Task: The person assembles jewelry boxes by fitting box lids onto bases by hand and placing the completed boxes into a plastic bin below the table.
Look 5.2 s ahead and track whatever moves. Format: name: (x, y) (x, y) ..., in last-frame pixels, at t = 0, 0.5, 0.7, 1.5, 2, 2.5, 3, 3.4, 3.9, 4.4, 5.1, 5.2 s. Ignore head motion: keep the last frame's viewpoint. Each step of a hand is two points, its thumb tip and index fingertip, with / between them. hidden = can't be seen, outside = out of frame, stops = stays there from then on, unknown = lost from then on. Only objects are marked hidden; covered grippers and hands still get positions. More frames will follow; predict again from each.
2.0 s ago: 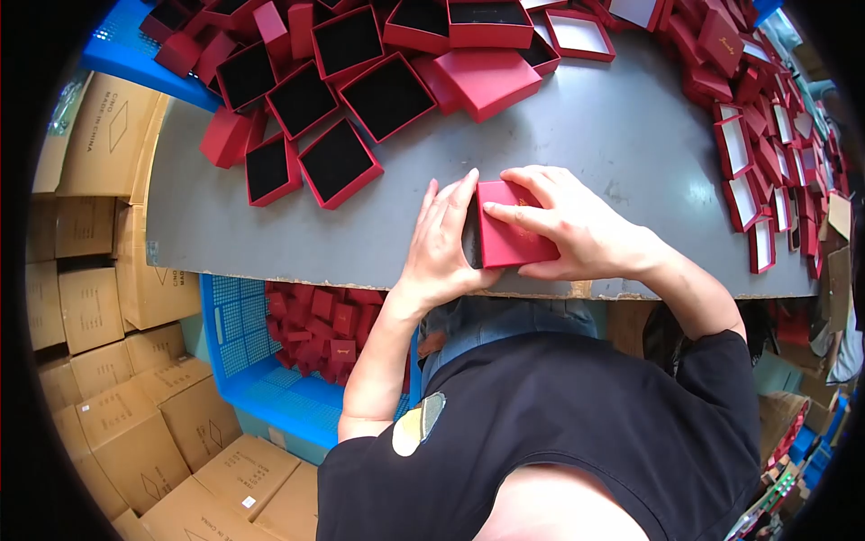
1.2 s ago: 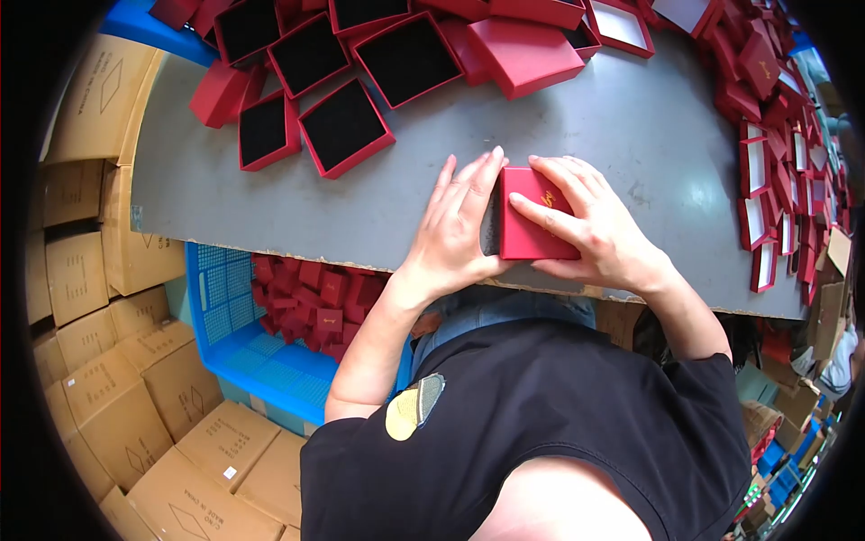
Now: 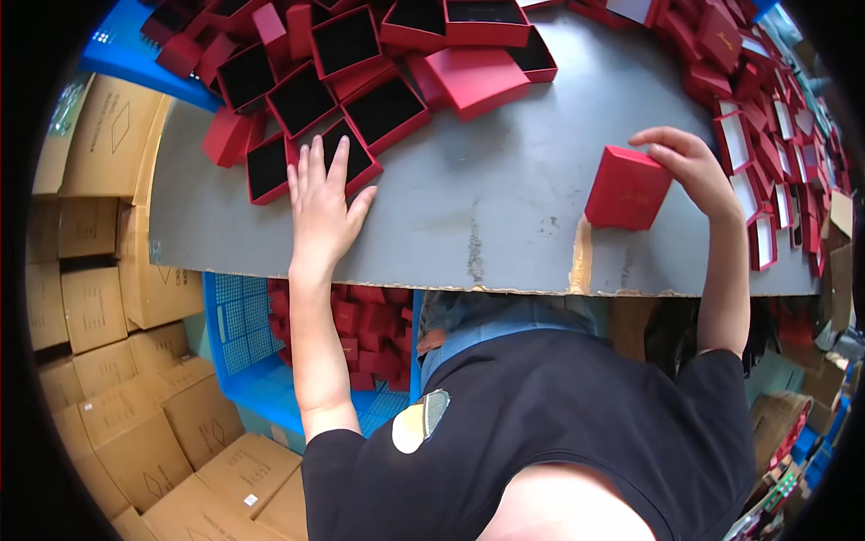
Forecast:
red box lid with gold lettering: (627, 189) (558, 187) (489, 221) (403, 268) hidden hidden hidden hidden hidden hidden hidden hidden
red box base with black insert: (341, 162) (438, 236) (479, 232) (408, 273) hidden hidden hidden hidden hidden hidden hidden hidden
red box lid with gold lettering: (634, 8) (634, 8) (634, 8) (634, 8) outside (644, 141) (495, 204) (471, 220) (472, 226) (507, 223) (485, 219) (487, 218)
red box base with black insert: (385, 111) (385, 111) (385, 111) (385, 111) (385, 111) (387, 118) (450, 219) (471, 228) (469, 236) (505, 229) (487, 224) (488, 223)
left hand: (372, 191)/(349, 142) (437, 275)/(413, 199) (489, 270)/(432, 176) (406, 306)/(366, 229) (390, 235)/(320, 184) (417, 159)/(344, 112) (448, 256)/(403, 164) (466, 253)/(426, 170) (480, 262)/(442, 170) (509, 272)/(482, 191) (480, 252)/(467, 183) (481, 250)/(473, 184)
right hand: (650, 142)/(634, 143) (562, 231)/(543, 156) (501, 264)/(464, 193) (509, 175)/(491, 130) (639, 24)/outside (667, 171)/(639, 89) (494, 251)/(475, 145) (448, 276)/(413, 188) (448, 238)/(424, 164) (512, 167)/(493, 136) (515, 207)/(508, 179) (512, 207)/(511, 183)

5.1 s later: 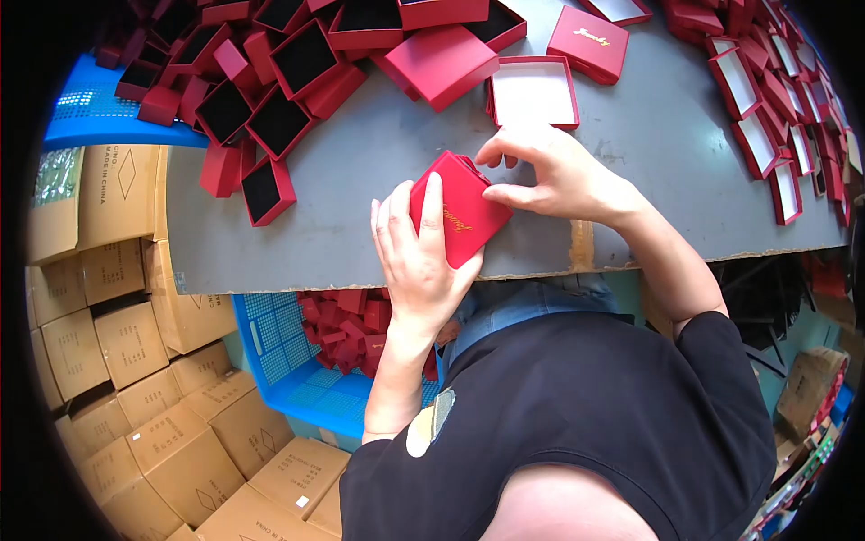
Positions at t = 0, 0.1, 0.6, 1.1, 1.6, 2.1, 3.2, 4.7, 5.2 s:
red box lid with gold lettering: (458, 210) (460, 208) (458, 208) (456, 207) (454, 207) (442, 212) (411, 209) stops
red box base with black insert: (458, 215) (460, 214) (458, 214) (456, 213) (453, 213) (440, 219) (413, 215) stops
red box lid with gold lettering: (532, 95) (532, 95) (532, 95) (532, 95) (532, 95) (532, 95) (547, 115) (575, 143) (570, 143)
left hand: (469, 241)/(433, 175) (470, 239)/(439, 176) (468, 242)/(444, 179) (470, 239)/(441, 180) (467, 241)/(434, 177) (460, 245)/(415, 181) (556, 167)/(551, 138) (585, 169)/(580, 144) (592, 173)/(585, 147)
right hand: (493, 190)/(480, 161) (490, 190)/(486, 165) (492, 181)/(487, 173) (490, 177)/(489, 171) (489, 170)/(491, 164) (487, 140)/(484, 150) (643, 122)/(630, 125) (604, 163)/(606, 147) (625, 148)/(631, 138)

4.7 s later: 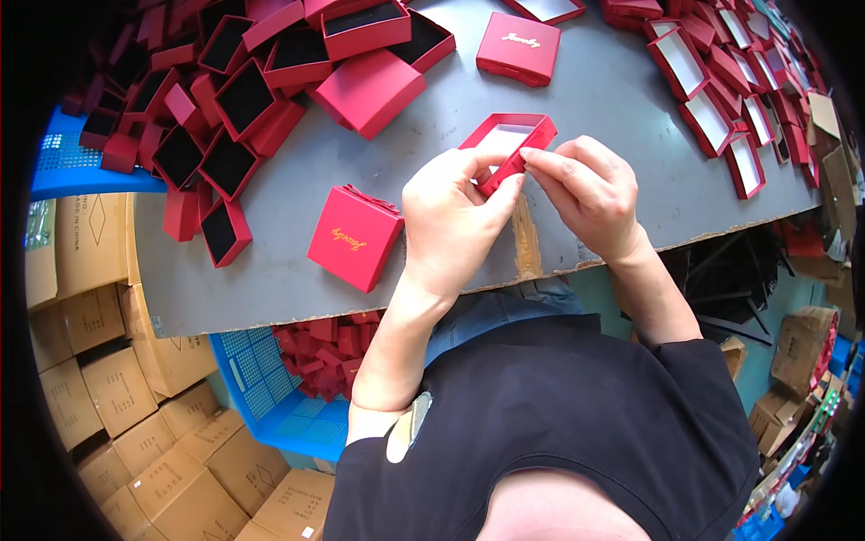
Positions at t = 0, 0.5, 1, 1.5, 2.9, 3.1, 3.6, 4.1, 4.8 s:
red box lid with gold lettering: (507, 151) (501, 153) (507, 150) (504, 154) (493, 154) (493, 155) (508, 162) (510, 174) (512, 176)
left hand: (514, 177)/(506, 153) (522, 181)/(511, 155) (521, 177)/(510, 155) (527, 182)/(519, 157) (515, 187)/(510, 148) (512, 189)/(508, 153) (516, 196)/(505, 166) (509, 216)/(501, 192) (508, 217)/(503, 193)
right hand: (534, 168)/(531, 153) (555, 149)/(558, 139) (540, 172)/(536, 153) (554, 147)/(554, 138) (542, 194)/(534, 180) (542, 198)/(536, 182) (670, 77)/(666, 70) (735, 300)/(734, 304) (747, 284)/(746, 277)

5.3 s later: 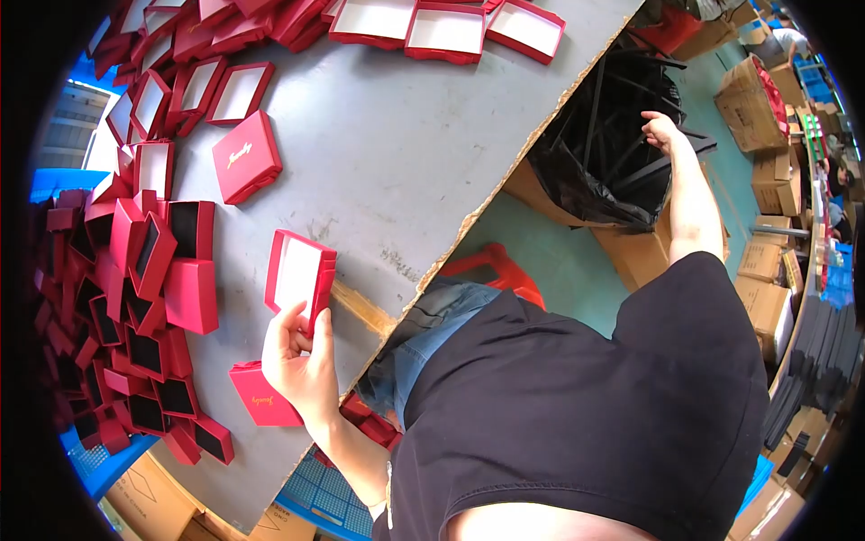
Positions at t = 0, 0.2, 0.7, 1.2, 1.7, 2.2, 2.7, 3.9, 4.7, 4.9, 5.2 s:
red box lid with gold lettering: (266, 394) (266, 394) (266, 394) (266, 394) (261, 392) (272, 377) (318, 482) hidden hidden hidden hidden
red box base with black insert: (269, 395) (269, 395) (269, 395) (269, 395) (264, 395) (277, 380) (321, 482) hidden hidden hidden hidden
red box lid with gold lettering: (300, 279) (301, 278) (301, 278) (304, 281) (300, 299) (288, 301) (263, 324) (244, 406) (271, 379) (273, 397) (285, 484)
red box base with black insert: (212, 440) (212, 440) (212, 440) (212, 440) (212, 440) (212, 440) (212, 440) (272, 389) (281, 382) (276, 403) (287, 490)
left hand: (324, 315)/(301, 301) (324, 314)/(302, 300) (328, 314)/(309, 302) (333, 317)/(318, 309) (317, 390)/(267, 397) (289, 409)/(238, 405) (334, 500)/(295, 495) (305, 392)/(223, 386) (315, 387)/(233, 378) (305, 403)/(235, 391) (322, 487)/(254, 468)
right hand: (639, 122)/(636, 111) (645, 84)/(634, 81) (655, 126)/(638, 132) (622, 120)/(627, 125) (391, 258)/(289, 227) (342, 284)/(255, 274) (303, 330)/(224, 262) (283, 417)/(203, 408) (304, 401)/(221, 400) (290, 411)/(215, 401) (236, 211)/(204, 176)

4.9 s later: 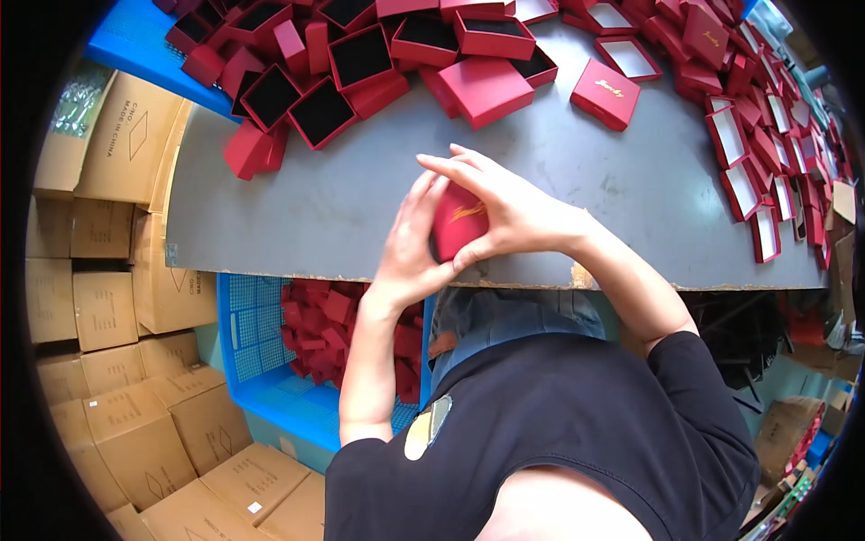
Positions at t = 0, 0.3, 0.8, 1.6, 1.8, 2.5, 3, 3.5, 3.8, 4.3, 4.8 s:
red box lid with gold lettering: (462, 220) (326, 282) hidden hidden hidden hidden hidden hidden hidden hidden hidden
red box base with black insert: (461, 227) (330, 288) hidden hidden hidden hidden hidden hidden hidden hidden hidden
red box lid with gold lettering: (605, 95) (604, 91) (604, 113) (524, 199) (523, 204) hidden hidden hidden hidden hidden hidden
red box base with black insert: (485, 89) (485, 89) (491, 82) (518, 205) (523, 207) hidden hidden hidden hidden hidden hidden
red box lid with gold lettering: (627, 58) (627, 58) (627, 58) (627, 58) (627, 58) (628, 82) (623, 154) (592, 166) (548, 168) (538, 183) (515, 195)
red box base with black insert: (246, 149) (246, 149) (246, 149) (246, 149) (246, 149) (246, 149) (246, 149) (265, 167) (416, 190) (484, 203) (491, 202)
left hand: (458, 255)/(436, 176) (357, 322)/(328, 237) (514, 104)/(481, 66) (515, 237)/(480, 140) (517, 247)/(510, 144) (274, 261)/(232, 212) (253, 168)/(223, 150) (267, 187)/(259, 164) (419, 235)/(395, 147) (496, 248)/(448, 156) (505, 245)/(453, 157)
right hand: (464, 246)/(431, 159) (590, 111)/(600, 71) (604, 138)/(612, 99) (532, 239)/(507, 182) (530, 241)/(507, 183) (634, 110)/(638, 102) (658, 133)/(658, 122) (592, 195)/(595, 130) (549, 207)/(545, 132) (561, 209)/(522, 145) (517, 250)/(491, 164)

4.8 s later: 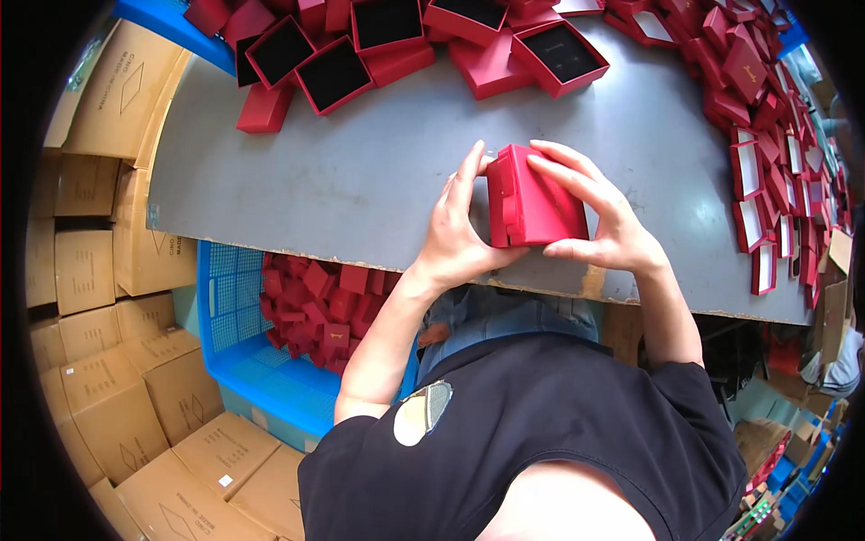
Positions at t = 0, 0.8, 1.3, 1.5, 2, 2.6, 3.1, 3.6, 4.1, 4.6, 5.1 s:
red box lid with gold lettering: (543, 196) (555, 207) (510, 222) (509, 218) (503, 219) (494, 212) (492, 212) (488, 214) (492, 210) (493, 212) (502, 206)
red box base with black insert: (518, 200) (544, 218) (531, 240) (529, 235) (523, 233) (513, 226) (513, 222) (508, 225) (511, 222) (514, 223) (523, 222)
left hand: (524, 246)/(483, 145) (551, 268)/(514, 138) (510, 235)/(503, 197) (501, 231)/(498, 198) (481, 228)/(496, 203) (482, 226)/(478, 194) (476, 223)/(477, 193) (463, 226)/(483, 195) (467, 227)/(483, 190) (469, 229)/(488, 191) (477, 225)/(491, 185)
right hand: (542, 257)/(530, 162) (565, 281)/(552, 166) (582, 264)/(561, 209) (563, 268)/(555, 218) (548, 246)/(551, 234) (565, 214)/(568, 206) (560, 219)/(566, 207) (557, 234)/(550, 221) (585, 194)/(589, 184) (566, 226)/(564, 209) (584, 185)/(589, 182)

